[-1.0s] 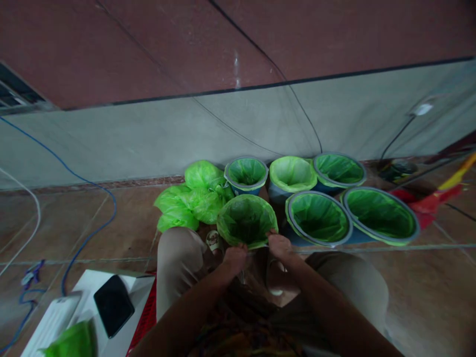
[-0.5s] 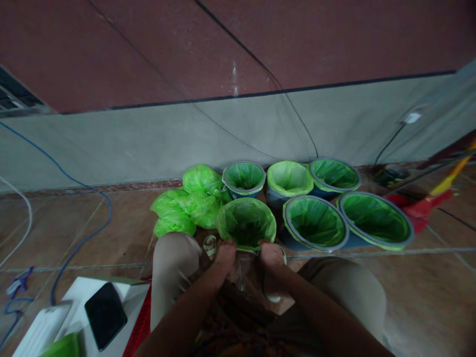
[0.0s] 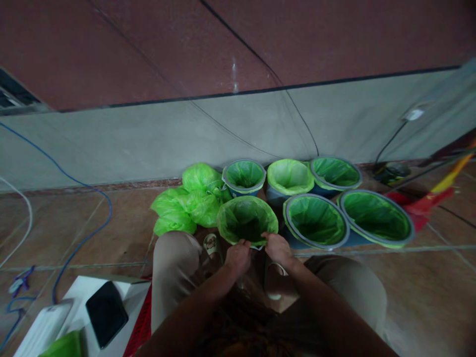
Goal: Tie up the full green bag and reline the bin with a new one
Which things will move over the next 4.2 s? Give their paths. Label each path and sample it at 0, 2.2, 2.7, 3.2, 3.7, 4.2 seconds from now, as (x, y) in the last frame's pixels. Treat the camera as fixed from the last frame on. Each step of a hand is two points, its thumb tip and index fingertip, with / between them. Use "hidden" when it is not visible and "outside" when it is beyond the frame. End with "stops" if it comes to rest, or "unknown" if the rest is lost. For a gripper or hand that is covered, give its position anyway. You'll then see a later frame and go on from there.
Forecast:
left hand: (248, 253)/(249, 249) (244, 251)/(241, 255) (239, 254)/(240, 257) (244, 256)/(245, 268) (246, 251)/(248, 253) (244, 253)/(246, 253)

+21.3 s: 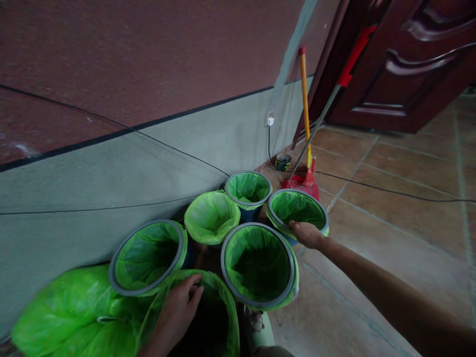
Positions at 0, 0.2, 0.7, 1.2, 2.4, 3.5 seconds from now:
small gray bin rim ring: (248, 187) (248, 187) (248, 187) (248, 190) (247, 190) outside
left hand: (201, 288)/(204, 278) (199, 288)/(203, 277) (199, 290)/(202, 280) (192, 297)/(196, 285) (194, 304)/(201, 290) unknown
right hand: (294, 231)/(292, 230) (297, 227)/(297, 228) (293, 237)/(292, 235) (247, 209)/(248, 205) (251, 208)/(250, 204) outside

